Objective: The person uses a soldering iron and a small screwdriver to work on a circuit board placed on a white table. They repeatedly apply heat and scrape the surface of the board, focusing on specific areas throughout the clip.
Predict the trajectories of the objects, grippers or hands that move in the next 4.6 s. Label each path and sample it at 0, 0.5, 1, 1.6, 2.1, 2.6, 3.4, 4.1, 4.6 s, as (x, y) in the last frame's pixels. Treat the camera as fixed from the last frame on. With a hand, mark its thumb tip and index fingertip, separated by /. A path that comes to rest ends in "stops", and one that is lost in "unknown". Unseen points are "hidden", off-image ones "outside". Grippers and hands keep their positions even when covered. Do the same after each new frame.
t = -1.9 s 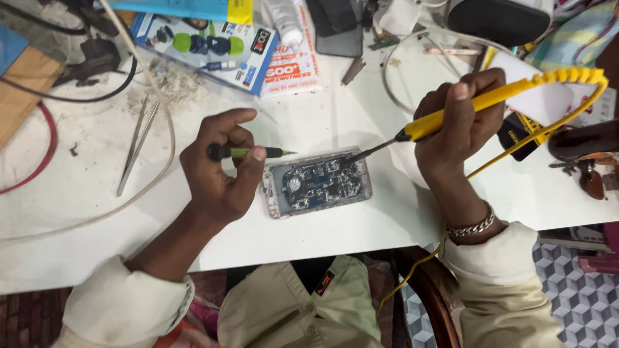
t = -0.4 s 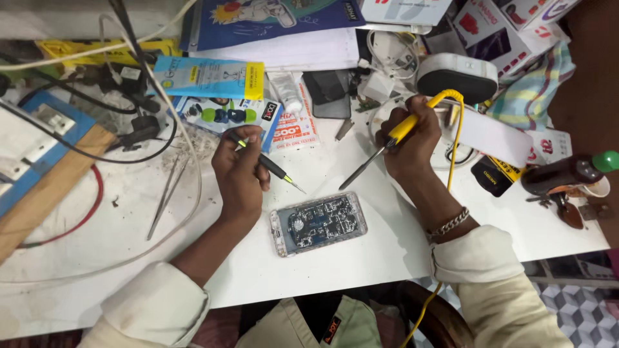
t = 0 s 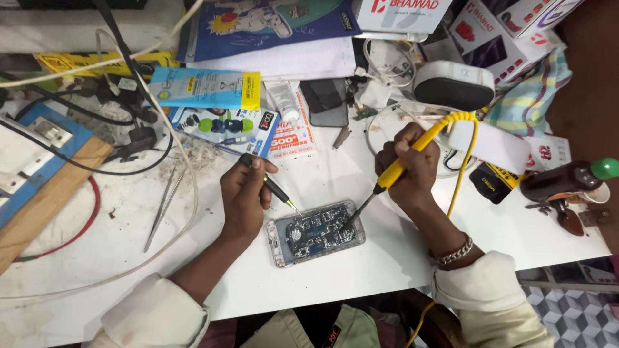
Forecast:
small black and green screwdriver: (272, 187) (281, 191) (277, 189) (279, 191) (265, 196) (270, 205) (305, 223) (304, 221) (277, 199)
left hand: (259, 160)/(272, 173) (270, 169)/(282, 185) (268, 167)/(278, 185) (274, 171)/(283, 189) (295, 188)/(268, 208) (297, 189)/(303, 199) (316, 239)/(315, 207) (321, 228)/(316, 209) (280, 174)/(293, 173)

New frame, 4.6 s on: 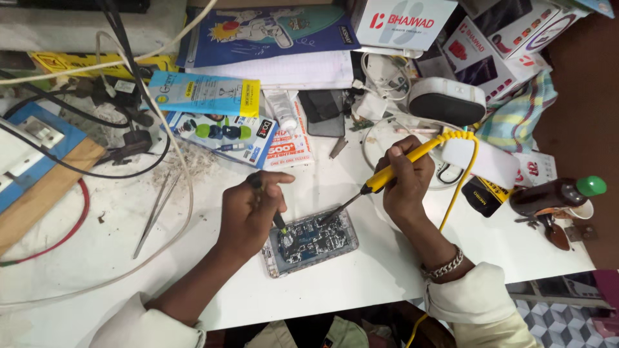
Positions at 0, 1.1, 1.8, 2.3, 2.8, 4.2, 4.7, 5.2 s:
small black and green screwdriver: (273, 211) (283, 194) (286, 193) (281, 190) (307, 222) (292, 197) (278, 189) (289, 204)
left hand: (276, 186)/(289, 184) (301, 207)/(298, 168) (301, 196)/(296, 190) (297, 192)/(291, 189) (317, 230)/(306, 229) (308, 209)/(307, 193) (297, 187)/(293, 179) (304, 201)/(303, 197)

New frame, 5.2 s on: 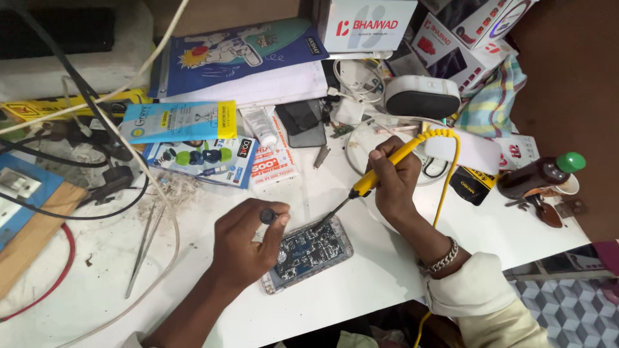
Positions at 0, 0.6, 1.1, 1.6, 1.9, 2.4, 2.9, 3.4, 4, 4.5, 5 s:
small black and green screwdriver: (270, 218) (261, 206) (265, 206) (273, 208) (254, 208) (261, 214) (264, 214) (271, 212) (271, 210) (269, 209) (266, 212)
left hand: (285, 214)/(283, 210) (282, 212)/(278, 195) (280, 214)/(278, 205) (279, 216)/(273, 179) (260, 205)/(256, 189) (265, 205)/(255, 193) (269, 206)/(259, 195) (271, 201)/(260, 190) (273, 200)/(262, 189) (269, 198)/(259, 186) (267, 197)/(259, 181)

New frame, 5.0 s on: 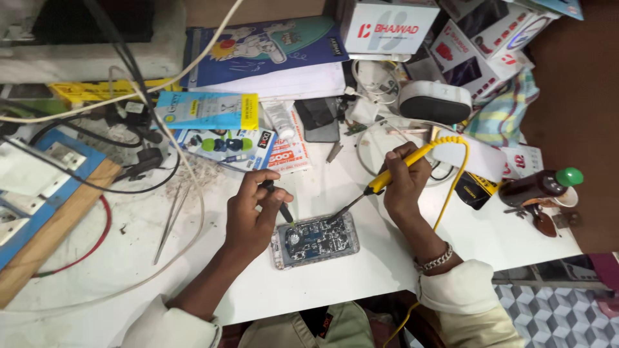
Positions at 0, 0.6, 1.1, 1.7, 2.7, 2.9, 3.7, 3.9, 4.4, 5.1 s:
small black and green screwdriver: (280, 205) (276, 205) (277, 207) (280, 205) (291, 213) (291, 215) hidden hidden hidden hidden
left hand: (283, 192)/(276, 177) (277, 189)/(272, 179) (280, 192)/(275, 179) (282, 194)/(276, 178) (293, 207)/(293, 185) (292, 206)/(293, 185) (291, 208)/(290, 201) (311, 238)/(301, 211) (310, 235)/(300, 211) (311, 237)/(306, 215)

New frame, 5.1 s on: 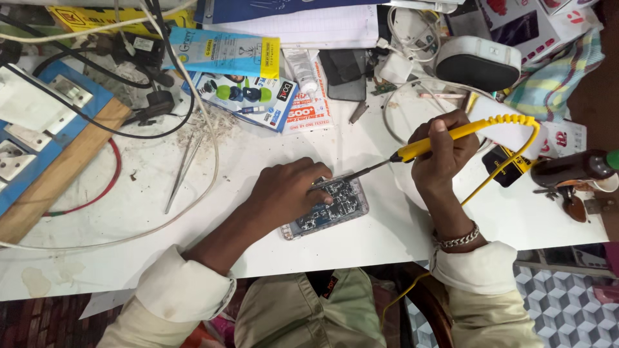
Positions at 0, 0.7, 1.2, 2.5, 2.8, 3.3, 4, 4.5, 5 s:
small black and green screwdriver: hidden (296, 168) (290, 151) (298, 166) (296, 166) (298, 170) (301, 160) (302, 163) hidden
left hand: (331, 200)/(327, 176) (306, 165)/(315, 141) (300, 151)/(297, 125) (306, 156)/(306, 132) (305, 155)/(304, 132) (308, 158)/(308, 136) (311, 161)/(313, 143) (314, 164)/(316, 146) (317, 167)/(321, 153)

